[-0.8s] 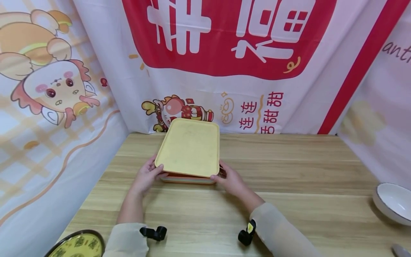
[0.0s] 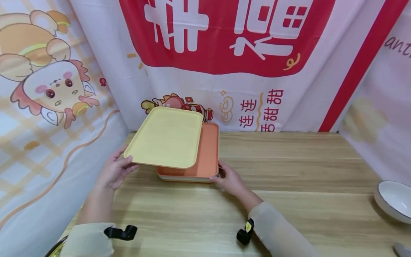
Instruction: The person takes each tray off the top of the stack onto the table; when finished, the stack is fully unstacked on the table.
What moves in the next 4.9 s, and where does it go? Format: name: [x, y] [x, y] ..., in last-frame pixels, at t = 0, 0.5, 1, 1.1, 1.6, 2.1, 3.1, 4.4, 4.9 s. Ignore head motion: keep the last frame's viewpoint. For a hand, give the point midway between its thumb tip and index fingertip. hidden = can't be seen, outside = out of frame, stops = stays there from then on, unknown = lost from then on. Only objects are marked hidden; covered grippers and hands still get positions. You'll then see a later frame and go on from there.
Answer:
yellow plastic tray: [166, 136] [129, 145] [125, 156] [125, 156] [129, 159] stops
orange plastic tray: [200, 152] [200, 152] [200, 152] [200, 152] [200, 152] [200, 152] [200, 152] [188, 146] [189, 146]
left hand: [129, 150] [88, 159] [86, 172] [87, 173] [89, 181] [95, 169] [148, 162] [160, 169] [161, 170]

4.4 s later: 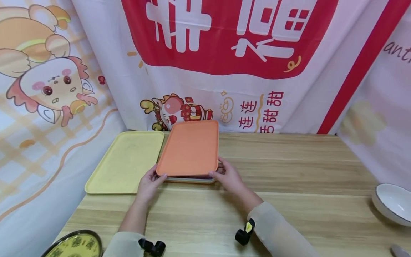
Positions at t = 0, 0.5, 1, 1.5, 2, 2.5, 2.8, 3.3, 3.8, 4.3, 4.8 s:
orange plastic tray: [190, 147] [191, 146] [199, 143] [222, 141] [245, 144] [250, 152] [247, 152] [247, 154] stops
right hand: [210, 163] [213, 161] [225, 158] [249, 157] [272, 160] [276, 166] [274, 166] [274, 170] [265, 163] [241, 162] [219, 165]

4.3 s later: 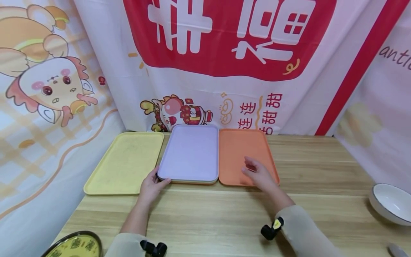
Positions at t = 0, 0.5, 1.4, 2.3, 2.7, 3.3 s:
purple plastic tray: [191, 151] [191, 151] [190, 152] [193, 148] [207, 142] [250, 136]
right hand: [240, 163] [219, 166] [212, 169] [216, 162] [232, 157] [278, 154]

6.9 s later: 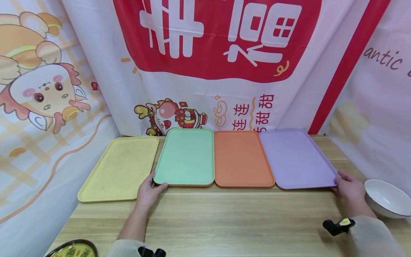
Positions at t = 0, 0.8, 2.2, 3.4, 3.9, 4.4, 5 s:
right hand: [333, 175] [333, 176] [308, 163] [223, 162] [209, 169] [209, 168] [209, 166]

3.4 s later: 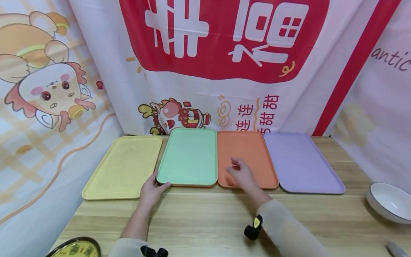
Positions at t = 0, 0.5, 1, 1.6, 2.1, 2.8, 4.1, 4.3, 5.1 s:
green plastic tray: [189, 156] [189, 156] [189, 155] [191, 152] [206, 146] [236, 143] [254, 190] [251, 201] [247, 216]
right hand: [226, 163] [213, 170] [212, 168] [212, 166] [232, 157] [272, 150] [289, 162] [283, 167] [273, 178]

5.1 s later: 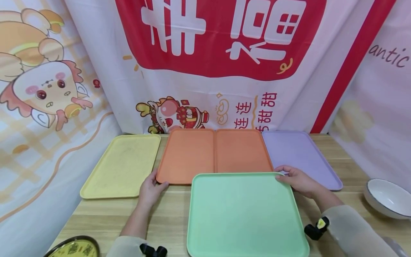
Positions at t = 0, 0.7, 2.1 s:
green plastic tray: [245, 213] [244, 220] [243, 223]
right hand: [271, 175] [268, 183] [268, 187]

